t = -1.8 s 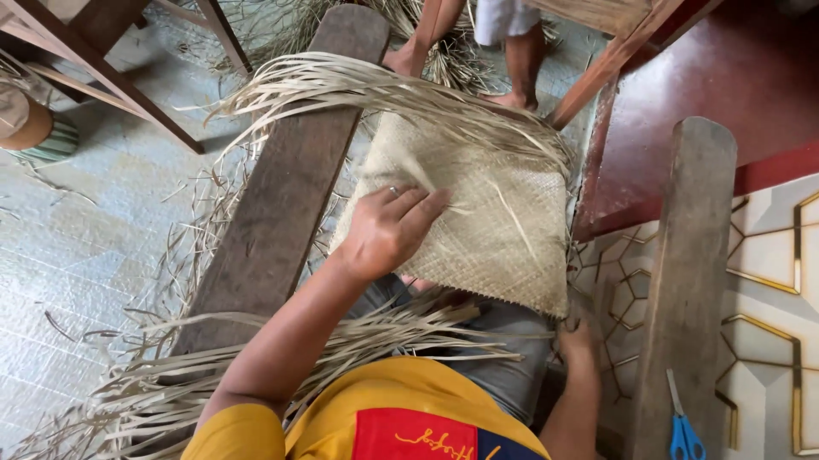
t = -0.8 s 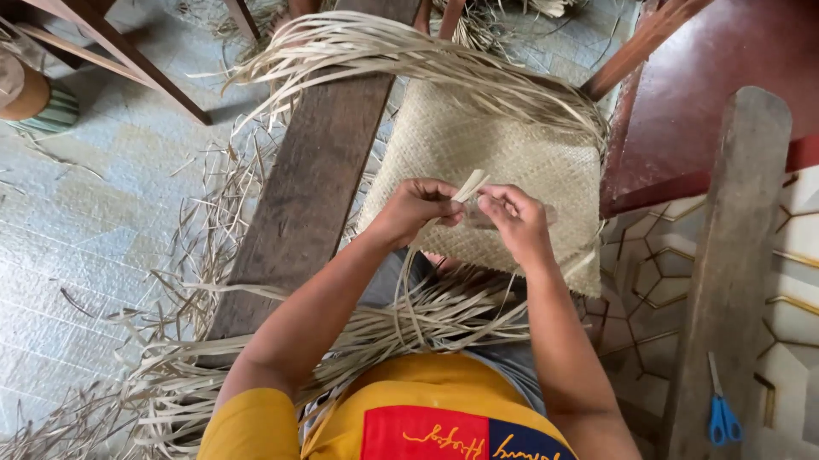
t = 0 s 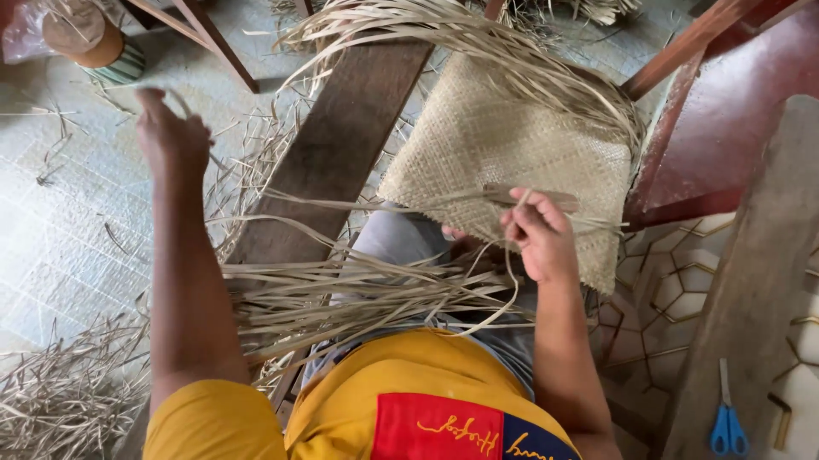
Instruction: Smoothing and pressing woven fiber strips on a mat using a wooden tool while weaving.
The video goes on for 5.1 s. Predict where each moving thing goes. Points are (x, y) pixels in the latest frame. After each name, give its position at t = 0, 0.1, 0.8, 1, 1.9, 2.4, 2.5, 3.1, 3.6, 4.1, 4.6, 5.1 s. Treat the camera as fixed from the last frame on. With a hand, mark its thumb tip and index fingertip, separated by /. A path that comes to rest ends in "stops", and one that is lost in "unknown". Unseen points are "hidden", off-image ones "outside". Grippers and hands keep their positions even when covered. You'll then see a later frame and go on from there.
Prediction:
long dried fiber strip: (512, 236) (501, 240) (549, 218) (552, 228) (532, 243) (532, 245) (532, 245) (535, 243) (530, 245) (533, 247) (541, 241) (532, 248)
left hand: (194, 128)/(167, 100) (210, 143)/(181, 130) (556, 220)/(562, 210) (547, 222)/(555, 219) (529, 247)/(541, 230) (534, 249)/(543, 232) (534, 248)/(541, 231) (543, 242)/(545, 227) (531, 244)/(533, 229) (533, 245)/(535, 228) (538, 241)/(546, 228) (528, 234)/(532, 237)
right hand: (519, 212)/(512, 200) (505, 214)/(501, 206) (539, 217)/(546, 229) (557, 234)/(562, 225) (531, 251)/(534, 245) (533, 253)/(537, 248) (532, 252)/(535, 247) (545, 244)/(542, 248) (537, 246)/(534, 247) (540, 248)/(541, 250) (548, 237)/(540, 244) (536, 250)/(533, 255)

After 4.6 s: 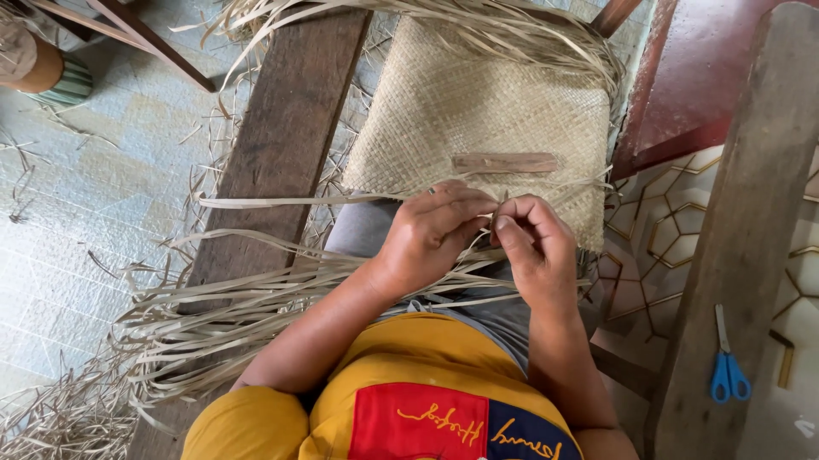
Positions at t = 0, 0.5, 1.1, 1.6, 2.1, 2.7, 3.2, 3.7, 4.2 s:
long dried fiber strip: (495, 220) (488, 229) (492, 226) (498, 233) (500, 237) (496, 227) (494, 226) stops
left hand: (491, 221)/(496, 207) (478, 215)/(484, 218) (486, 220)/(485, 220) (500, 239)/(492, 221) (505, 249)/(502, 231) (490, 223)/(491, 218) stops
right hand: (503, 214)/(498, 222) (494, 229)/(493, 234) (499, 225)/(504, 228) (504, 223)/(508, 231) (513, 216)/(522, 229) (500, 228)/(507, 224) (498, 228)/(504, 224) (493, 223)/(495, 218) (493, 224)/(495, 222)

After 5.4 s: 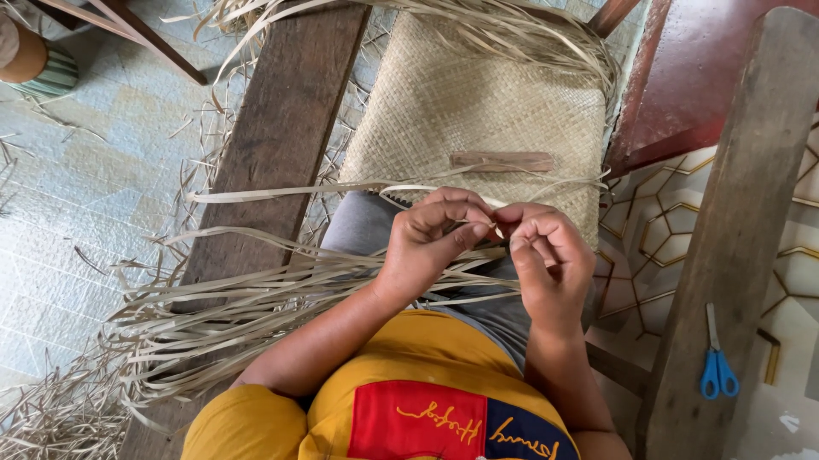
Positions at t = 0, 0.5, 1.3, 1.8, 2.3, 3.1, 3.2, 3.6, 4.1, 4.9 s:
long dried fiber strip: (496, 230) (491, 212) (502, 212) (514, 214) (490, 197) (491, 178) (484, 179) (475, 184) (427, 164) (368, 198)
left hand: (486, 227)/(487, 220) (475, 208)/(476, 202) (497, 218)/(492, 202) (503, 212)/(499, 194) (452, 145)/(461, 153) (489, 175)/(486, 174) (500, 184)/(493, 188) (447, 140)/(453, 150) (329, 90)/(345, 104) (314, 167)/(329, 180)
right hand: (513, 231)/(513, 238) (513, 219)/(517, 222) (498, 217)/(503, 235) (505, 219)/(509, 230) (530, 235)/(526, 250) (493, 202)/(496, 222) (489, 200)/(494, 221) (503, 218)/(513, 234) (517, 238)/(525, 253) (454, 237)/(463, 165)

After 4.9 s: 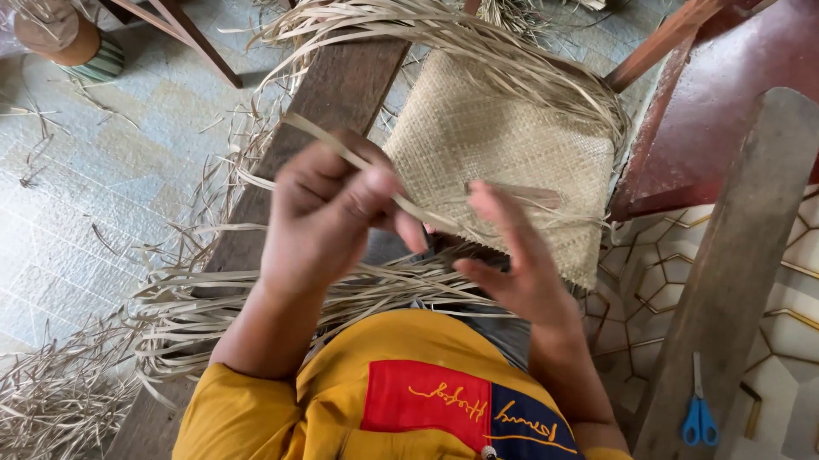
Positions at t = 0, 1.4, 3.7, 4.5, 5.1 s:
long dried fiber strip: (416, 211) (381, 139) (613, 94) (645, 99) (594, 80)
left hand: (378, 180)/(386, 192) (61, 10)/(70, 11) (567, 107)/(560, 116) outside (541, 62)/(527, 74)
right hand: (470, 255)/(486, 193) (596, 233)/(585, 222) (570, 168)/(577, 189) (731, 207)/(722, 205) (609, 111)/(608, 102)

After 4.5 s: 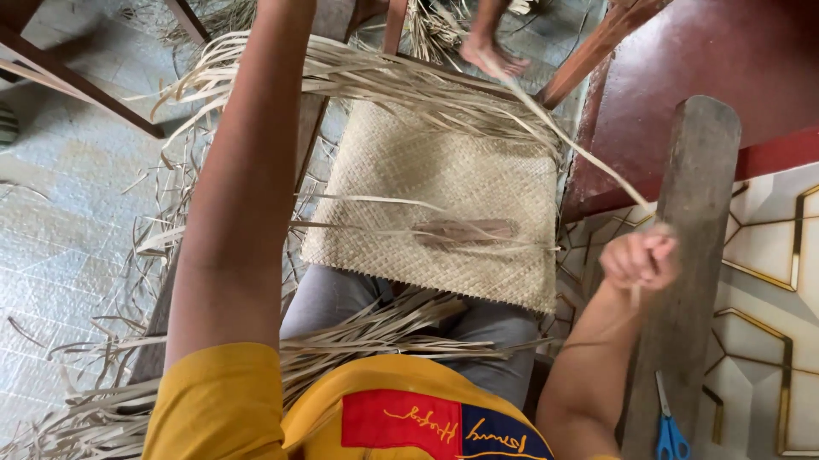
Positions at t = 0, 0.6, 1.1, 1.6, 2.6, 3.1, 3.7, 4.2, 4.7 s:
long dried fiber strip: (569, 143) (518, 124) (477, 82) (402, 81) hidden hidden hidden hidden hidden
long dried fiber strip: (365, 229) (365, 229) (365, 229) (365, 229) (277, 287) (273, 366) (430, 292) (430, 314) (427, 329)
left hand: (391, 10)/(391, 14) (463, 111)/(450, 125) unknown
right hand: (666, 248)/(657, 251) (538, 153)/(536, 143) (648, 130)/(640, 123) (570, 134)/(572, 125) (413, 296)/(410, 288) (487, 312)/(482, 283) (461, 265)/(467, 263) (449, 290)/(449, 292) (449, 312)/(449, 306)

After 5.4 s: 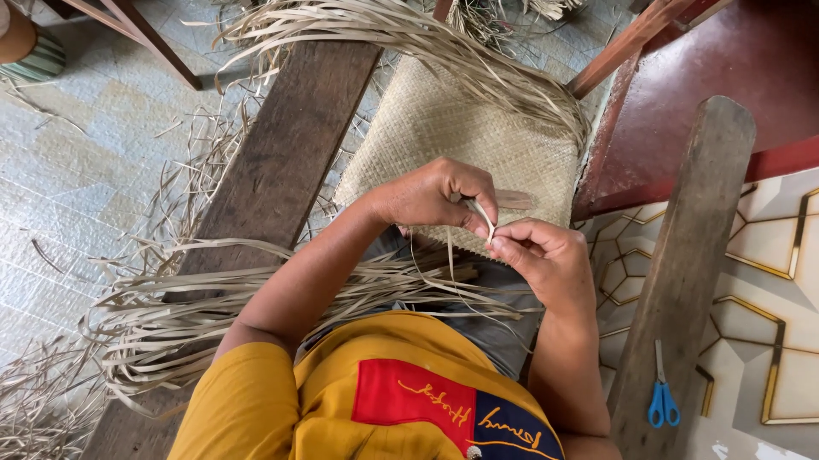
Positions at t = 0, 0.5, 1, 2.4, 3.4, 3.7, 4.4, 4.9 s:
long dried fiber strip: (489, 227) (498, 215) (489, 207) (477, 230) (474, 234) stops
left hand: (493, 240)/(506, 225) (498, 222)/(499, 199) (487, 216)/(489, 208) (472, 233)/(486, 214) (469, 240)/(482, 222) (467, 240)/(481, 224) (468, 241)/(480, 225) (469, 232)/(480, 219)
right hand: (489, 242)/(491, 237) (507, 224)/(506, 225) (500, 215)/(498, 211) (479, 229)/(480, 226) stops

